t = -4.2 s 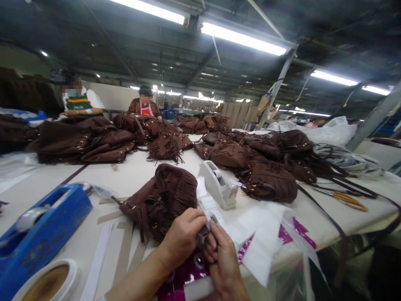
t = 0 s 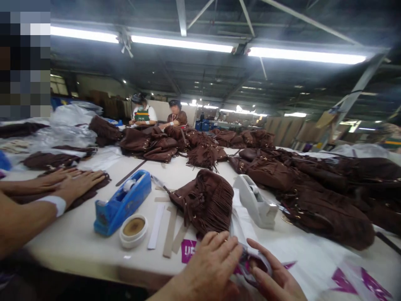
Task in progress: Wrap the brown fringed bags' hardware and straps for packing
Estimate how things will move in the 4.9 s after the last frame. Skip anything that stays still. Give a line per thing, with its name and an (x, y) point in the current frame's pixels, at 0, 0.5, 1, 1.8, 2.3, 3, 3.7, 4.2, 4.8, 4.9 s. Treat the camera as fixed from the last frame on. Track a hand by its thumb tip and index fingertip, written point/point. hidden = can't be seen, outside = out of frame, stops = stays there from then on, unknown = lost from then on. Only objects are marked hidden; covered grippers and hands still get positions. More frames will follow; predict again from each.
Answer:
brown fringed drawstring bag: (206, 201) (208, 204) (212, 201) (212, 199) (213, 192) (210, 191) (209, 188) (210, 187) (208, 193) (208, 191)
plastic-wrapped coiled strap: (252, 263) (244, 268) (237, 271) (233, 252) (231, 242) stops
left hand: (242, 288)/(244, 249) (185, 219)/(195, 198) (191, 195)/(195, 193) (168, 189)/(168, 185) (175, 171)/(173, 170) (188, 194)/(187, 199) (201, 196)/(204, 198) (208, 200)/(204, 203) (204, 211)/(200, 213) (203, 212)/(200, 213)

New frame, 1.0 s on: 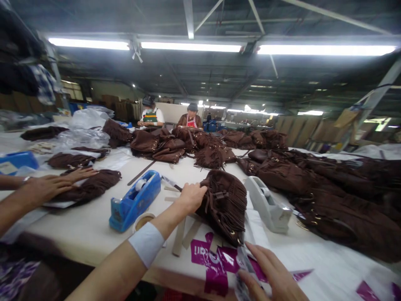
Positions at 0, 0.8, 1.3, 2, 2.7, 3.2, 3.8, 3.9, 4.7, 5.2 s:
brown fringed drawstring bag: (222, 203) (222, 201) (223, 194) (220, 192) (219, 190) (220, 188) (218, 195) (218, 193) (209, 187) (211, 186)
plastic-wrapped coiled strap: (249, 276) (246, 256) (244, 245) stops
left hand: (201, 196)/(205, 195) (177, 190)/(177, 186) (185, 172)/(182, 171) (197, 196)/(197, 200) (211, 198)/(214, 200) (218, 202)/(214, 205) (214, 213)/(210, 214) (213, 213)/(210, 214) (210, 210)/(210, 216) (213, 211)/(210, 212)
right hand: (249, 271)/(244, 244) (226, 222)/(219, 200) (230, 203)/(226, 187) (230, 216)/(224, 191) (230, 222)/(223, 216) (218, 192)/(216, 188) (213, 225)/(204, 221) (218, 237)/(217, 218) (217, 208)/(211, 210) (214, 208)/(208, 210)

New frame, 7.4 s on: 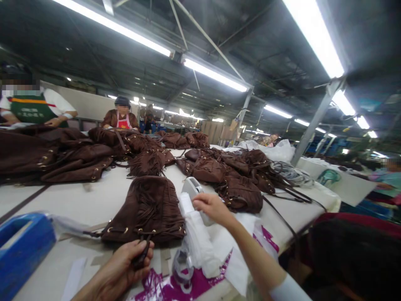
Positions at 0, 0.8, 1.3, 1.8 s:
right hand: (194, 205)/(191, 208) (247, 245)/(249, 243) (249, 249)/(252, 255) (238, 231)/(236, 234)

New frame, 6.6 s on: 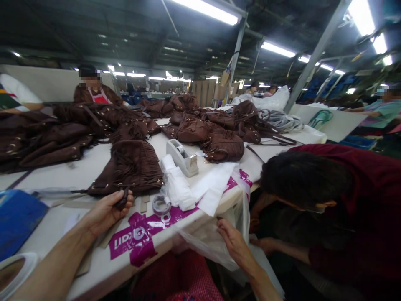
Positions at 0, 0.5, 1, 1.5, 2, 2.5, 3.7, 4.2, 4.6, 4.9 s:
brown fringed drawstring bag: (130, 168) (123, 174) (111, 171) (107, 172) (116, 172) (118, 172) (124, 172) (121, 171) stops
small white wrapping sheet: (210, 236) (156, 221) (129, 216) (126, 215) (123, 211) (121, 213) (125, 209) (124, 203) (118, 204) (115, 205)
left hand: (124, 196)/(128, 193) (125, 193)/(126, 196) (117, 193)/(121, 195) (115, 195)/(119, 200) (111, 191)/(113, 201) (115, 195)/(112, 202) (116, 196)/(118, 190) (115, 198)/(113, 188) (117, 198)/(115, 189) (112, 199)/(112, 192)
right hand: (218, 228)/(216, 232) (165, 211)/(165, 213) (127, 201)/(127, 197) (130, 202)/(133, 194) (133, 195)/(135, 190) (127, 197)/(119, 196) (130, 193)/(122, 197) (127, 187)/(129, 192) (116, 198)/(126, 199) (114, 197)/(128, 195)

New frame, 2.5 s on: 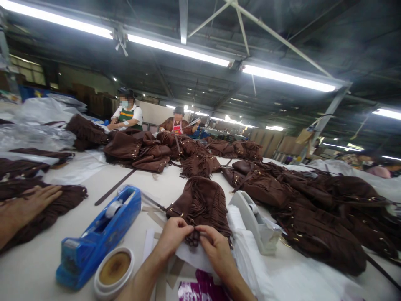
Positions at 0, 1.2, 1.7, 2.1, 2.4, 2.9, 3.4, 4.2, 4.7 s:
small white wrapping sheet: (195, 253) (195, 249) (197, 241) (192, 238) (190, 238) (194, 239) (190, 239) (191, 241) (191, 246)
left hand: (193, 227)/(189, 233) (191, 227)/(191, 220) (191, 230)/(190, 216) (191, 230)/(191, 219) (188, 229)/(190, 221) (201, 226)/(198, 238) (196, 224)/(193, 233) (200, 234)/(201, 230) (198, 227)/(195, 233)
right hand: (203, 237)/(195, 230) (204, 233)/(194, 231) (207, 226)/(202, 231) (194, 232)/(199, 237) (193, 229)/(200, 233) (195, 229)/(203, 231) (197, 229)/(199, 230) (197, 232)/(198, 235) (199, 232)/(198, 237)

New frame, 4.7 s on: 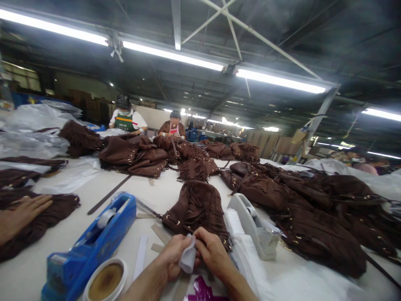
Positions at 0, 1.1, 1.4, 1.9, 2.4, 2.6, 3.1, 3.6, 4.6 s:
small white wrapping sheet: (188, 254) (193, 243) (191, 244) (191, 245) (189, 243) (193, 243) (192, 245) (193, 247) (195, 249)
piece of clear tape: hidden hidden (271, 232) (270, 229) (283, 257) (239, 240) (194, 245) (195, 246) (198, 251)
left hand: (195, 234)/(192, 240) (202, 240)/(191, 243) (201, 239)/(191, 245) (201, 238)/(193, 247) (203, 237)/(193, 241) (201, 240)/(193, 242) (201, 240)/(198, 242) (200, 233)/(197, 243) unknown
right hand: (196, 239)/(195, 244) (263, 210)/(264, 218) (259, 215)/(261, 217) (261, 212)/(262, 213) (283, 249)/(291, 260) (244, 245)/(247, 254) (195, 243)/(201, 253) (198, 248)/(200, 255) (202, 249)/(207, 254)

